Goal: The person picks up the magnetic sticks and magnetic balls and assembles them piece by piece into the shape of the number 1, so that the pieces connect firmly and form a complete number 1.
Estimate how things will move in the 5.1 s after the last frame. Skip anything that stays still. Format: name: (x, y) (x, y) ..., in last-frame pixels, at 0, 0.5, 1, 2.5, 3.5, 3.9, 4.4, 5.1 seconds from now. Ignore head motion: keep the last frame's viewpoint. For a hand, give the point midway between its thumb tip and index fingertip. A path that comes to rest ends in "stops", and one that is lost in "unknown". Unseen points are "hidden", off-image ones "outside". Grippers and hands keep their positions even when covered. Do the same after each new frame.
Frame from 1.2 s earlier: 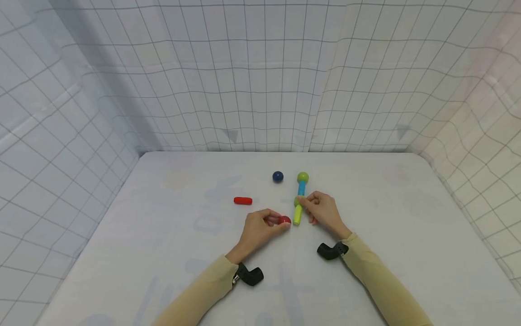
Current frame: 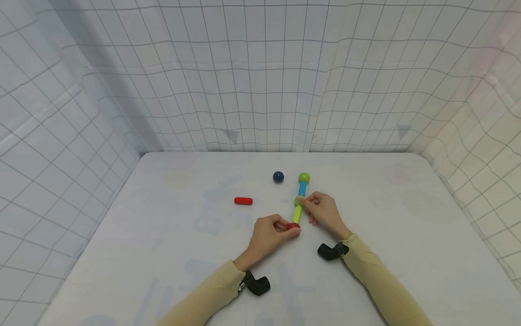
red magnetic ball: (293, 227) (294, 227) (295, 226) (292, 214) stops
green, blue and yellow stick-and-ball assembly: (300, 198) (301, 198) (300, 198) (295, 187) stops
left hand: (286, 230) (287, 229) (288, 228) (285, 215) (277, 209) (259, 201) (243, 202) (242, 203)
right hand: (294, 202) (293, 202) (293, 201) (289, 190) stops

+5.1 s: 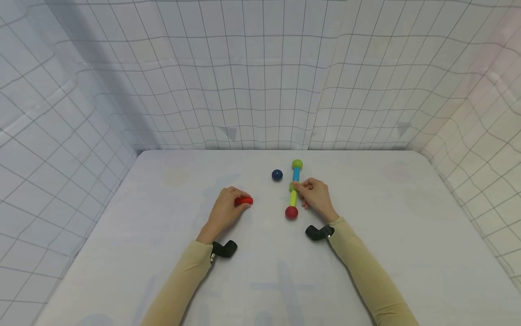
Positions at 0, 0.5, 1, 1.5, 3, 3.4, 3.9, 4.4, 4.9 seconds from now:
red magnetic stick: (244, 201) (254, 203) (266, 211) (274, 223) (288, 230) stops
left hand: (241, 201) (251, 205) (260, 210) (268, 220) (282, 227) (282, 226) (282, 226) (282, 226) (279, 222)

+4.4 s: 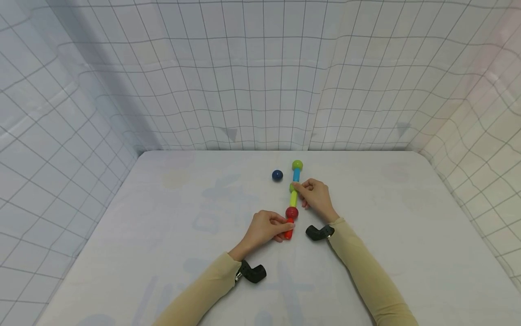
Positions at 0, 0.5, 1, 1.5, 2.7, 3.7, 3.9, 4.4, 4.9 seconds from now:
dark blue magnetic ball: (278, 176) (278, 176) (278, 176) (278, 176) (273, 183) (267, 200) stops
left hand: (282, 226) (279, 222) (262, 193) (263, 172) (268, 181) (262, 199) stops

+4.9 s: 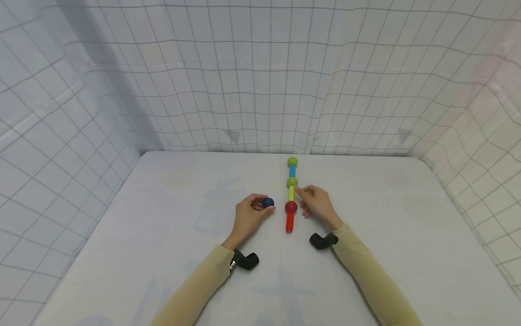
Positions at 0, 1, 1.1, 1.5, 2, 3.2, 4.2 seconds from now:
dark blue magnetic ball: (268, 203) (266, 207) (267, 209) (271, 219) (279, 228) (291, 232) (294, 232)
left hand: (263, 203) (260, 207) (260, 210) (264, 220) (274, 228) (285, 235) (288, 234)
right hand: (289, 192) (282, 221) (283, 221) (283, 220) (284, 219) (284, 216) (284, 215)

